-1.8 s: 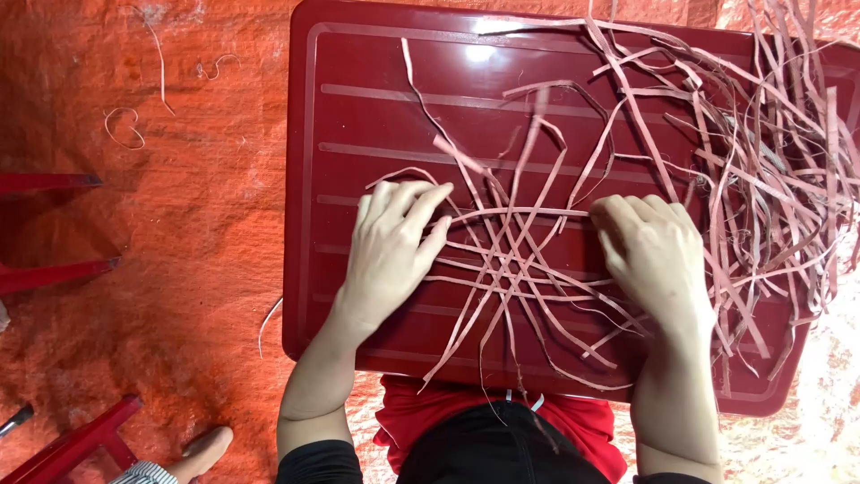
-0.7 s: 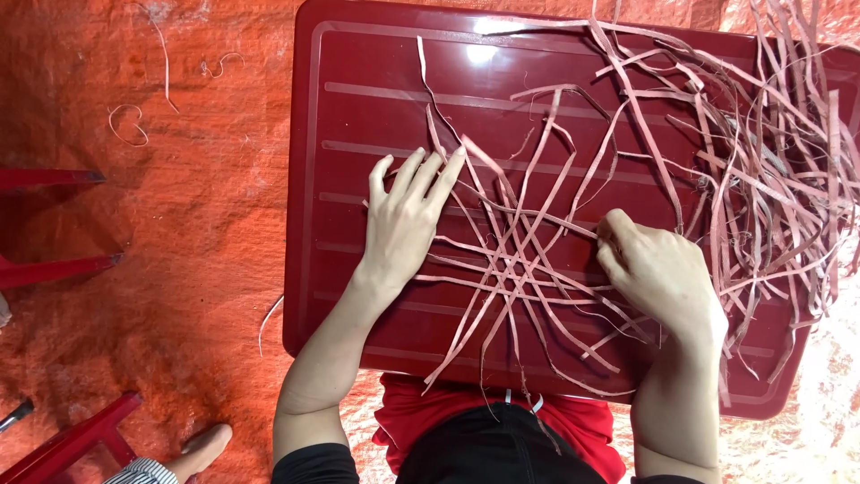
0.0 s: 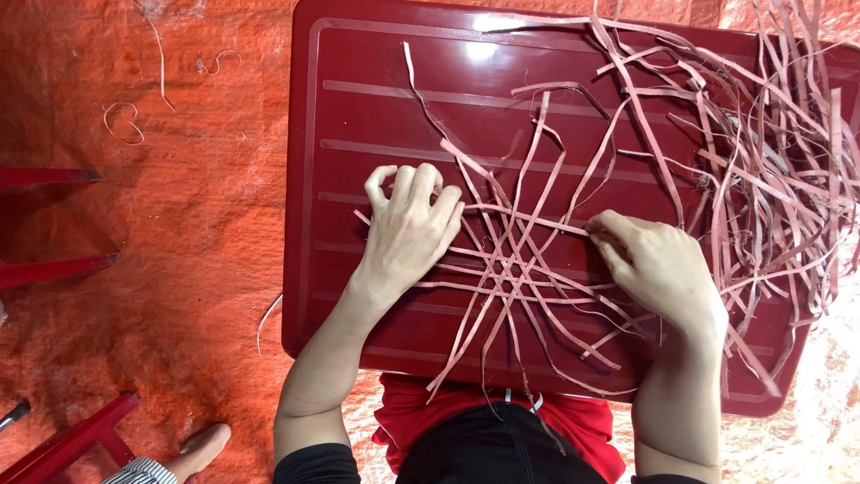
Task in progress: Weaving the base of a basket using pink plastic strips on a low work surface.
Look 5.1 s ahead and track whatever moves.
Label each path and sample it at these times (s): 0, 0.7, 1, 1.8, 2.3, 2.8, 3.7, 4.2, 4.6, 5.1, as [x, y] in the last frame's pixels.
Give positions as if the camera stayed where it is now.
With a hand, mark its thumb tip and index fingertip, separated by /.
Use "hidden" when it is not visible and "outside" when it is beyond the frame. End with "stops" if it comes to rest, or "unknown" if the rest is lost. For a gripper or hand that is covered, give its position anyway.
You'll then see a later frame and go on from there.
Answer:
single pink plastic strip: [519, 215] [522, 222] [523, 222] [527, 233] [529, 238] [516, 236] hidden hidden hidden hidden
left hand: [455, 198]/[445, 205] [456, 224]/[477, 205] [501, 262]/[484, 221] [501, 319]/[491, 221] [500, 303]/[494, 226] [491, 302]/[491, 227] [490, 296]/[487, 245] [490, 296]/[492, 236] [495, 266]/[497, 222] [497, 266]/[499, 241]
right hand: [596, 238]/[592, 230] [589, 239]/[587, 224] [587, 236]/[587, 221] [575, 238]/[571, 236] [567, 252]/[574, 228] [528, 268]/[525, 238] [535, 264]/[533, 247] [524, 266]/[527, 239] [531, 244]/[533, 220] [543, 224]/[533, 206]

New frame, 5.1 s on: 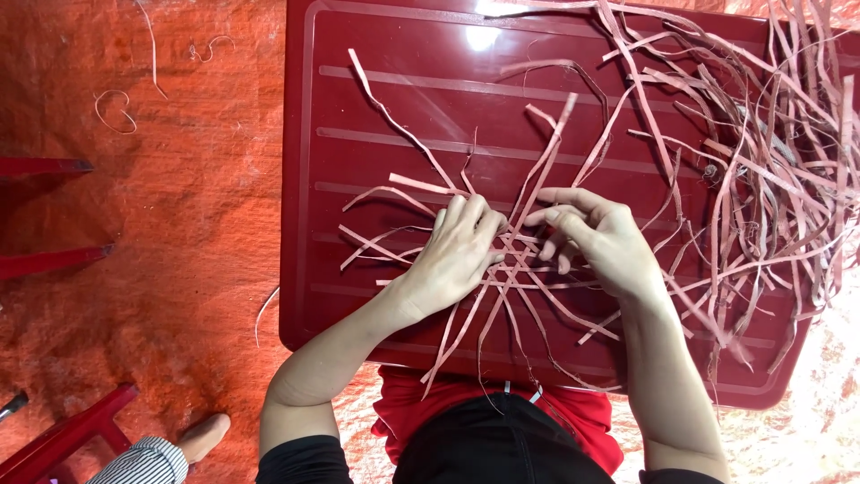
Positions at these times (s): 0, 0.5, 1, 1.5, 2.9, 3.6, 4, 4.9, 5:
left hand: [499, 256]/[501, 231] [501, 256]/[503, 234] [518, 232]/[515, 227] [514, 232]/[518, 228] [514, 231]/[508, 226] [511, 230]/[498, 226] [510, 228]/[496, 228] [510, 232]/[492, 234] [517, 237]/[494, 235]
right hand: [547, 214]/[537, 194] [530, 217]/[522, 219] [534, 212]/[526, 190] [524, 209]/[510, 191] [529, 233]/[542, 229] [529, 223]/[533, 222] [532, 238]/[541, 207] [524, 251]/[540, 250] [525, 250]/[539, 248]

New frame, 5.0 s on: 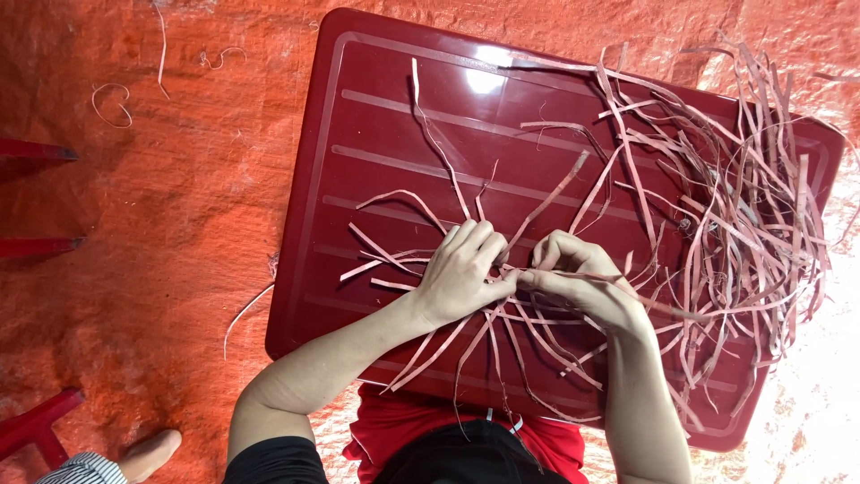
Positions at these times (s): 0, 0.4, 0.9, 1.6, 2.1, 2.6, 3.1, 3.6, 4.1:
left hand: [515, 267]/[495, 263] [511, 261]/[495, 261] [508, 261]/[493, 258] [505, 263]/[498, 257] [504, 260]/[492, 262] [507, 265]/[507, 257] [517, 265]/[520, 257] stops
right hand: [525, 279]/[537, 278] [520, 271]/[537, 285] [541, 290]/[521, 232] [541, 291]/[517, 286] [515, 270]/[511, 240] [530, 240]/[528, 235] [528, 246]/[534, 237] [554, 305]/[553, 313] [553, 312]/[557, 322]

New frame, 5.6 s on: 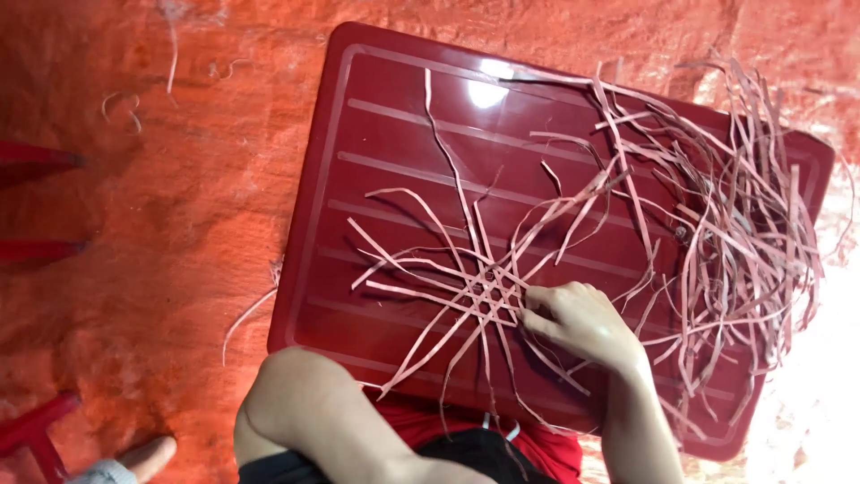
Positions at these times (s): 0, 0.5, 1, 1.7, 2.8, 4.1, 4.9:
right hand: [516, 316]/[531, 318] [523, 272]/[517, 251] [517, 285]/[512, 266] [522, 282]/[513, 267] [527, 264]/[517, 256] [519, 290]/[509, 273] [518, 295]/[517, 267]

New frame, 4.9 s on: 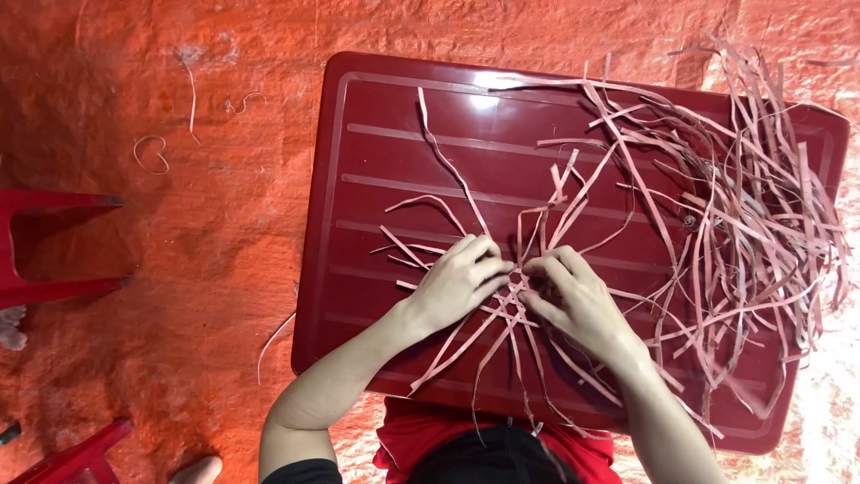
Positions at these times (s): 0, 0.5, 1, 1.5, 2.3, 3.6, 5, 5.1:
left hand: [509, 280]/[507, 271] [511, 311]/[514, 267] [511, 313]/[507, 269] [510, 314]/[504, 270] [502, 319]/[507, 277] [504, 314]/[507, 278] stops
right hand: [526, 296]/[523, 269] [530, 322]/[530, 273] [523, 308]/[523, 276] [521, 307]/[521, 273] [527, 327]/[524, 276] [531, 320]/[525, 274] stops

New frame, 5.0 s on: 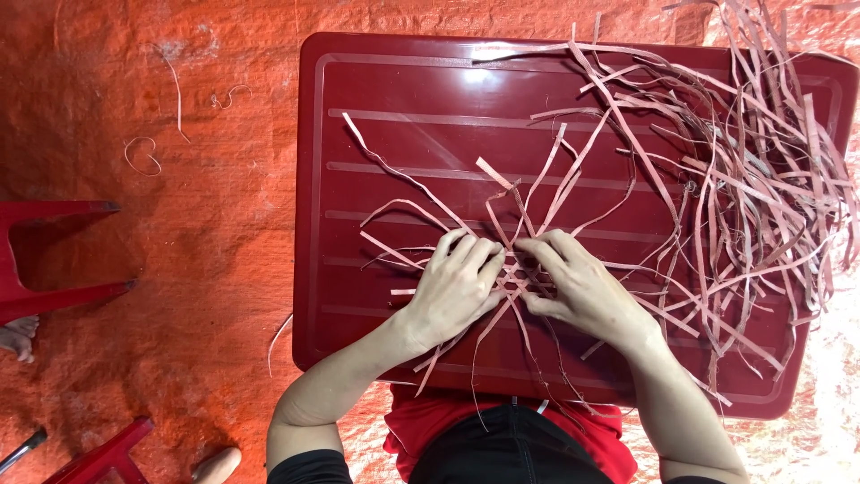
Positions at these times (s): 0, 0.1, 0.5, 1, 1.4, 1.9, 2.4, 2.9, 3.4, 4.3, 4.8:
woven pink strip basket base: [512, 274] [512, 273] [513, 272] [508, 273] [503, 273] [497, 276] [483, 281] [452, 261] [465, 265] [493, 261] [496, 259]
left hand: [503, 290]/[502, 254] [502, 289]/[502, 251] [501, 291]/[503, 250] [503, 286]/[500, 243] [500, 246]/[495, 217] [498, 235]/[482, 231] [468, 243]/[465, 238] [393, 238]/[396, 230] [404, 255]/[411, 248] [450, 239]/[431, 235] [483, 290]/[486, 268]
right hand: [526, 298]/[518, 246] [526, 298]/[517, 242] [526, 296]/[512, 237] [526, 298]/[515, 240] [522, 294]/[511, 241] [528, 301]/[514, 254] [605, 270]/[602, 269] [720, 348]/[701, 316] [538, 323]/[553, 308] [576, 262]/[578, 271] [578, 265]/[572, 257]

